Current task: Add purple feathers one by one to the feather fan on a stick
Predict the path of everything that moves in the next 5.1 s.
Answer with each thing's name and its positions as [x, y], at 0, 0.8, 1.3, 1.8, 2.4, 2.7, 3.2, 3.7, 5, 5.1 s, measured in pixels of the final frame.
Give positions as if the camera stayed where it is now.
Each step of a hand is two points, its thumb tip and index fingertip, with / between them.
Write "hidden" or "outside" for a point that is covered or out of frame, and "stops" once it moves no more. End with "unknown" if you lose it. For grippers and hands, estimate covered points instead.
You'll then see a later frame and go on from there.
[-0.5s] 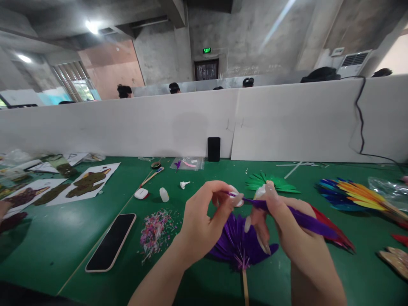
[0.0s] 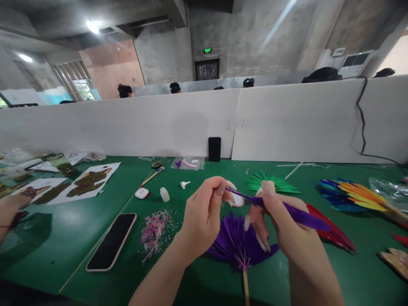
single purple feather: [280, 208] [254, 192] [250, 207] [244, 209] [242, 209] [241, 210] [239, 212] [238, 210] stops
left hand: [222, 188]/[232, 187] [241, 211]/[234, 217] [211, 204]/[212, 210] [193, 207]/[180, 213] [225, 215]/[222, 223] [226, 222]/[222, 229] [226, 224]/[221, 231] [223, 223]/[221, 232] [226, 223]/[219, 233] [226, 223]/[219, 234]
right hand: [258, 186]/[254, 229] [236, 188]/[253, 214] [237, 198]/[240, 218] [231, 201]/[236, 222] [230, 202]/[237, 223] [229, 203]/[238, 224] [226, 207]/[238, 226] [224, 212]/[237, 228] [233, 213]/[231, 212] [233, 214]/[232, 213]

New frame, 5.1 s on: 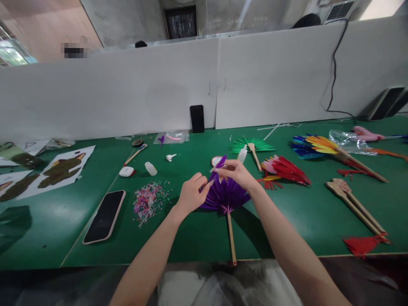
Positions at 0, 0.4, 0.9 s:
right hand: [215, 172]/[214, 172] [217, 172]/[217, 173] [219, 162]/[220, 173]

